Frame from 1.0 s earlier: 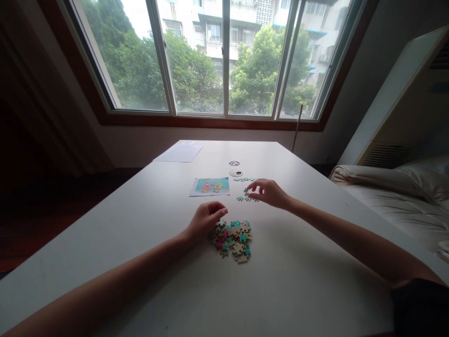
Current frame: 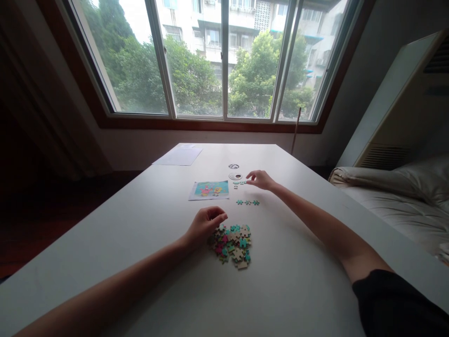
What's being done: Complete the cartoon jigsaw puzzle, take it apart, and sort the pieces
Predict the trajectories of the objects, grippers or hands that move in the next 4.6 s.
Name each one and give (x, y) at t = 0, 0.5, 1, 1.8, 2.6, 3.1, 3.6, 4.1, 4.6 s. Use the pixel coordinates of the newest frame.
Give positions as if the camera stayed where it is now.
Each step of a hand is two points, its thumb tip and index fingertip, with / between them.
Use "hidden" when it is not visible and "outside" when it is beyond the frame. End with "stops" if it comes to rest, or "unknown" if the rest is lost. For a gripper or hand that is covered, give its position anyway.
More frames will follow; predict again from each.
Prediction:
pale green jigsaw piece: (263, 187) (261, 190) (241, 187) stops
teal jigsaw piece: hidden hidden hidden (241, 232) (239, 231) (237, 224) (240, 212) (249, 196) (265, 201)
left hand: (228, 215)/(225, 220) (226, 217)/(224, 221) (225, 217)/(223, 221) (226, 217)/(224, 222) (240, 238)/(239, 230) (235, 229)/(235, 222) (231, 224)/(231, 213) (224, 217)/(224, 220) (222, 217)/(222, 219)
right hand: (247, 182)/(247, 179) (265, 190)/(261, 192) (245, 189)/(241, 190) (249, 236)/(240, 233) (244, 234)/(243, 233) (244, 228)/(242, 221) (249, 214)/(248, 213) (258, 198)/(256, 197) (270, 201)/(270, 201)

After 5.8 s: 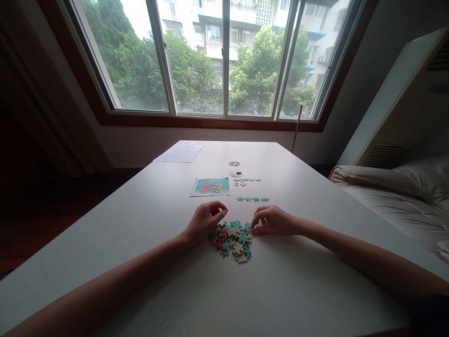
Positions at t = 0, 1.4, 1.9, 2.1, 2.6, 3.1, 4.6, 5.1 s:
pink and teal jigsaw piece: (253, 230) (247, 221) (257, 204) (260, 199) (265, 196) (274, 199) stops
teal jigsaw edge piece: hidden hidden hidden hidden hidden hidden (245, 232) (251, 222)
left hand: (227, 212)/(227, 214) (247, 225)/(246, 230) (229, 213)/(227, 218) (227, 213)/(226, 219) (226, 213)/(225, 218) (226, 213)/(225, 219) (244, 235)/(242, 238) (248, 224)/(246, 229)
right hand: (258, 234)/(254, 229) (255, 225)/(254, 223) (264, 207)/(264, 208) (269, 203)/(267, 203) (272, 199)/(270, 199) (278, 200)/(278, 200) (250, 236)/(247, 235) (254, 226)/(255, 215)

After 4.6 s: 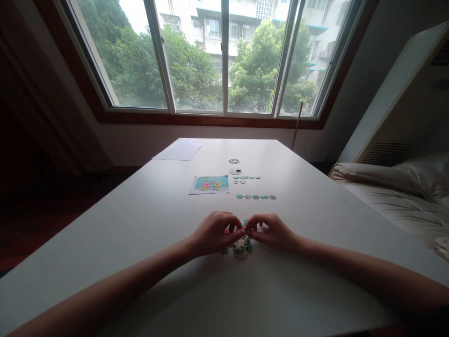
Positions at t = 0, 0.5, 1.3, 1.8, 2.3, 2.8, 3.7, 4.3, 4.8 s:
teal jigsaw edge piece: (244, 229) (250, 218) (259, 203) (263, 197) (263, 198) (262, 183) (264, 177) stops
left hand: (243, 232)/(241, 235) (247, 221)/(245, 225) (241, 213)/(239, 218) (234, 209)/(230, 214) stops
right hand: (249, 233)/(247, 232) (254, 223)/(254, 212) (262, 209)/(260, 203) (267, 201)/(265, 195) (267, 202)/(264, 196) (266, 187)/(264, 182) (267, 178)/(266, 177) (253, 216)/(244, 211) (256, 223)/(256, 221)

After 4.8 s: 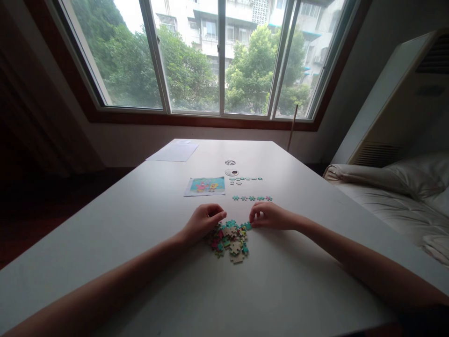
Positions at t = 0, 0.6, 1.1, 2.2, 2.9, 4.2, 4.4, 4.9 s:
teal jigsaw edge piece: (248, 226) (238, 223) (236, 223) (257, 195) (269, 176) (265, 179) stops
green jigsaw edge piece: (238, 259) (238, 259) (238, 259) (238, 259) (238, 259) (238, 259) (237, 260) (235, 247)
left hand: (228, 213)/(225, 221) (235, 226)/(234, 229) (236, 223)/(234, 227) (223, 214)/(220, 222) stops
right hand: (252, 226)/(251, 224) (241, 227)/(241, 226) (242, 227)/(240, 225) (265, 197)/(263, 196) (271, 176)/(272, 177) (239, 263)/(241, 253) (240, 269)/(242, 256) (240, 253)/(241, 254)

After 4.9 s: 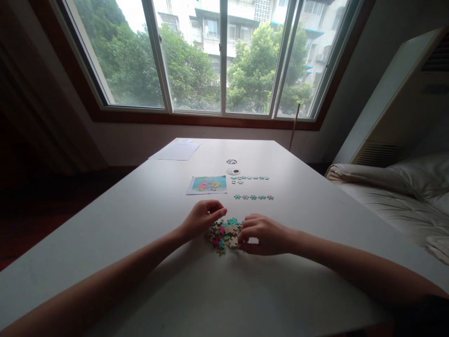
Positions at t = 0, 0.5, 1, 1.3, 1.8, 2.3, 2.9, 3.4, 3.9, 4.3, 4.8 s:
green jigsaw edge piece: (236, 243) (237, 221) (234, 212) (235, 213) (249, 190) (255, 182) (265, 175) (273, 178) stops
left hand: (227, 211)/(223, 218) (233, 221)/(232, 223) (232, 211)/(229, 218) (233, 212)/(229, 219) (223, 206)/(223, 211) (224, 207)/(222, 212) (222, 208)/(220, 213) (223, 207)/(221, 213) (222, 207)/(221, 212) (222, 207)/(220, 212) (225, 212)/(223, 217)
right hand: (242, 248)/(242, 249) (240, 218)/(240, 222) (243, 216)/(243, 214) (244, 216)/(243, 216) (258, 193)/(256, 193) (263, 185)/(261, 185) (270, 176)/(271, 176) (277, 179)/(278, 179) (277, 179)/(278, 179) (266, 181)/(266, 182) (248, 237)/(243, 231)

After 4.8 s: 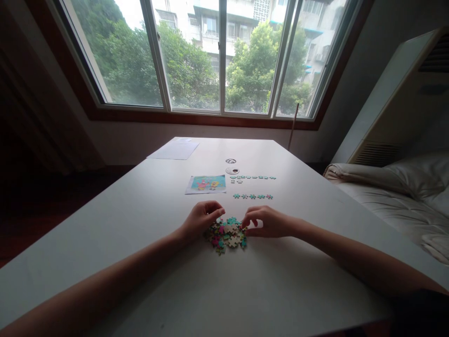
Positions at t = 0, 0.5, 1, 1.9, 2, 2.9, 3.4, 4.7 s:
olive green jigsaw piece: (235, 242) (235, 242) (236, 239) (240, 229) (241, 227) (240, 209) (252, 191) (246, 183)
left hand: (226, 211)/(224, 216) (227, 214)/(225, 219) (233, 234)/(237, 236) (236, 230)/(239, 228) (235, 231)/(238, 230) (235, 213)/(234, 218) (223, 209)/(222, 213) (220, 208)/(219, 214)
right hand: (248, 236)/(244, 230) (250, 240)/(244, 236) (250, 239)/(247, 232) (248, 232)/(246, 231) (246, 229)/(246, 228) (246, 216)/(245, 208) (256, 196)/(256, 191) (247, 184)/(248, 182)

